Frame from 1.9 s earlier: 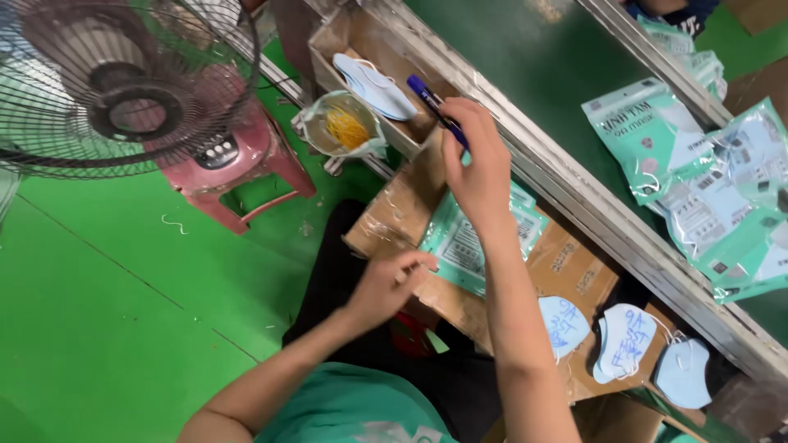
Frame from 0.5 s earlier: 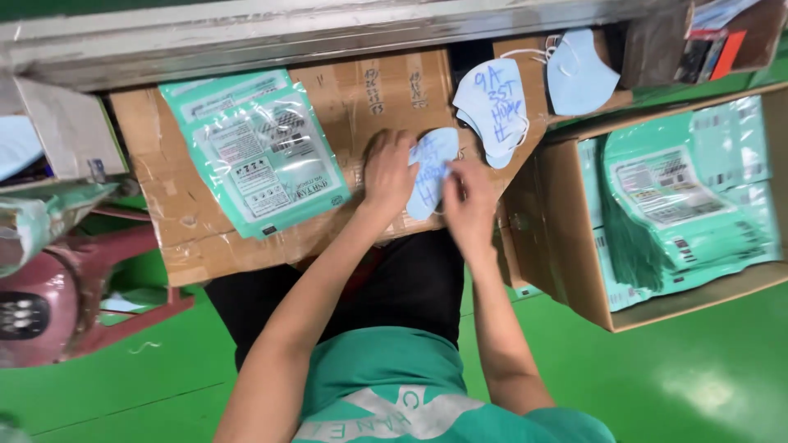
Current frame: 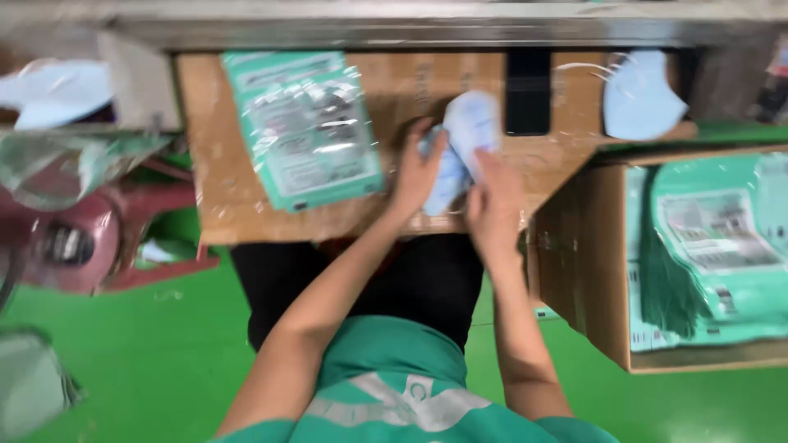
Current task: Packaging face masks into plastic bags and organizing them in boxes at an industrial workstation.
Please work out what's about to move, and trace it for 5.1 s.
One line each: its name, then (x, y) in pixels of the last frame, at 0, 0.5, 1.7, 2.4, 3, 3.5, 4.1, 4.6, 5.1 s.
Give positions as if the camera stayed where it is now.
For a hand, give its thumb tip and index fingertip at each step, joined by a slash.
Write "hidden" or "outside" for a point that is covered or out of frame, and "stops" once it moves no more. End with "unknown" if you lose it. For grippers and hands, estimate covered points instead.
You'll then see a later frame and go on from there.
blue mask with handwriting: (443, 176) (455, 157) (599, 146) outside outside outside outside hidden hidden
stack of masks with handwriting: (472, 128) (478, 140) (566, 148) outside outside outside outside stops
red tape dispenser: (774, 80) (774, 80) (774, 80) (773, 118) outside outside outside (787, 108) outside
left hand: (449, 145)/(434, 128) (467, 174)/(465, 118) (559, 141)/(566, 111) outside outside outside (782, 94)/outside (570, 164)/(588, 137) (513, 173)/(519, 153)
right hand: (482, 190)/(484, 158) (489, 147)/(490, 125) outside (785, 136)/outside outside outside outside outside outside

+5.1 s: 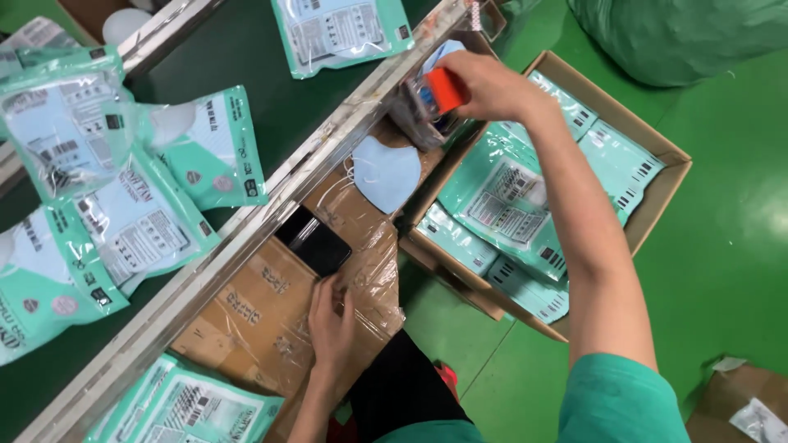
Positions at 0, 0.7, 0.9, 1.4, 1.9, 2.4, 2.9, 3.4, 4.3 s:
stack of masks with handwriting: (441, 57) (441, 57) (441, 57) (442, 69) (437, 66) (430, 78) stops
red tape dispenser: (438, 94) (439, 113) (451, 111) (451, 111) (451, 111) (447, 112) (449, 107) (447, 112) (439, 119)
stack of green plastic bags: (191, 409) (191, 409) (191, 409) (191, 409) (191, 409) (191, 409) (191, 409) (191, 409) (165, 441)
left hand: (348, 291)/(337, 274) (349, 290)/(348, 277) (350, 290)/(350, 278) (349, 288)/(349, 276) (349, 291)/(350, 278) (346, 290)/(346, 281) (347, 292)/(347, 283) (347, 307)/(343, 297) outside
right hand: (458, 112)/(437, 71) (463, 122)/(434, 88) (474, 120)/(454, 66) (474, 68)/(470, 60) (472, 57)/(454, 40) (471, 117)/(440, 82) (471, 108)/(435, 84) (472, 126)/(446, 99) (239, 351)/(242, 347)

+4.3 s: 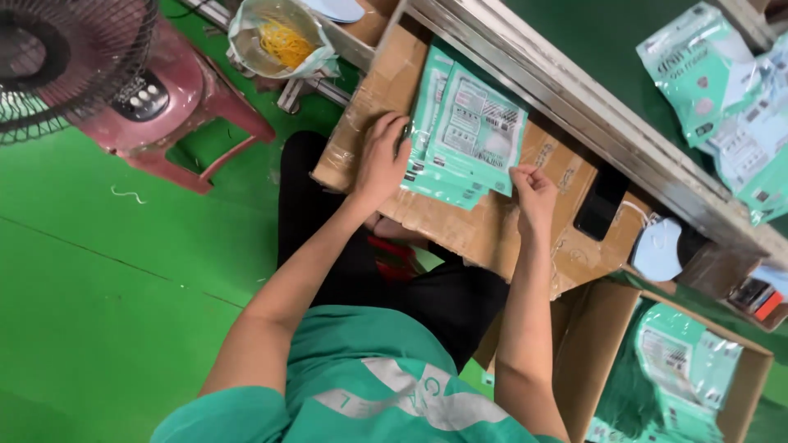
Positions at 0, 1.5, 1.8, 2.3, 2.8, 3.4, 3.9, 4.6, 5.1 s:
stack of blue masks: hidden outside outside (597, 73) (592, 236) (578, 237) (542, 200) (476, 162) (476, 156)
left hand: (406, 143)/(401, 118) (452, 121)/(438, 74) (549, 24)/outside (588, 97)/(615, 79) (542, 248)/(575, 172) (536, 249)/(568, 196) (511, 194)/(522, 186) (442, 167)/(458, 159) (439, 157)/(451, 149)
right hand: (514, 171)/(514, 172) (498, 161)/(506, 149) (511, 173)/(510, 163) (596, 202)/(653, 188) (556, 242)/(612, 218) (535, 239)/(604, 220) (624, 257)/(632, 233) (508, 184)/(517, 171) (506, 183)/(506, 168)

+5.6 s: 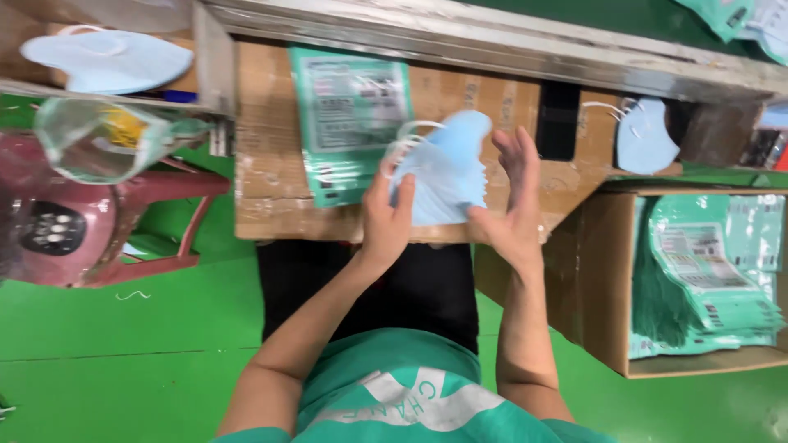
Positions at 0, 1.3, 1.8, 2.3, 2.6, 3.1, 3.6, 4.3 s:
stack of blue masks: (446, 172) (438, 167) (418, 179) (444, 175) (439, 152) (420, 132) (438, 193) (430, 228)
single green plastic mask bag: hidden (354, 109) (349, 109) (434, 104) (401, 114) (419, 122) (442, 186) (437, 220)
left hand: (412, 178)/(405, 150) (363, 163)/(370, 148) (385, 149)/(383, 138) (383, 166)/(353, 138) (405, 170)/(396, 156) (452, 241)/(453, 208) (397, 192)/(394, 177) (399, 206)/(394, 203)
right hand: (473, 198)/(507, 138) (468, 159)/(468, 136) (434, 162)/(436, 152) (463, 154)/(470, 148) (453, 155)/(473, 135) (455, 173)/(454, 168) (493, 184)/(517, 159) (487, 189)/(489, 188)

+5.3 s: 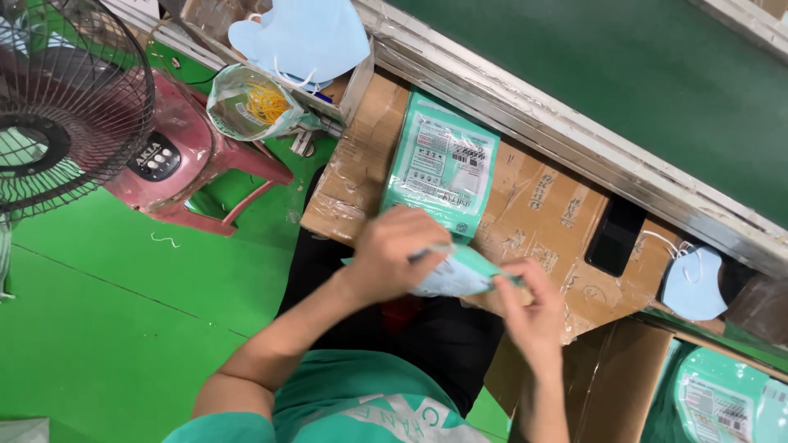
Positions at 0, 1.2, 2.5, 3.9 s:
small bunch of blue masks: (310, 37) outside outside (314, 77)
thin pile of blue masks: (244, 37) (244, 37) (267, 58) (318, 93)
left hand: (447, 252)/(445, 249) (259, 8)/outside (188, 9)/outside (306, 89)/(314, 56)
right hand: (494, 279)/(498, 277) (525, 188)/(517, 177) (311, 66)/(278, 47) (439, 77)/(428, 14)

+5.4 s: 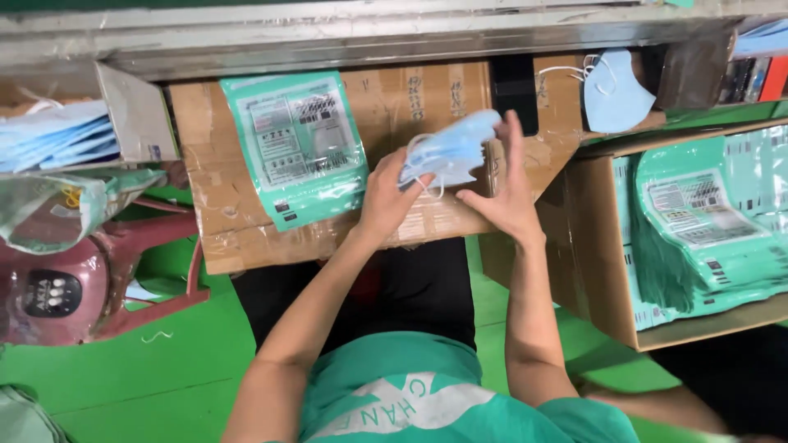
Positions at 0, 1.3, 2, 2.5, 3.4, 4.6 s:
stack of blue masks: (451, 150) (442, 175) (453, 182) (426, 165) (396, 159) (409, 166)
left hand: (431, 182)/(407, 144) (436, 197)/(425, 178) (453, 196)/(443, 187) (388, 163)/(403, 179) (360, 158)/(371, 177) (381, 167)/(391, 175)
right hand: (454, 195)/(512, 113) (476, 176)/(472, 183) (476, 185)/(474, 189) (542, 178)/(522, 158) (549, 166)/(533, 148) (461, 185)/(470, 162)

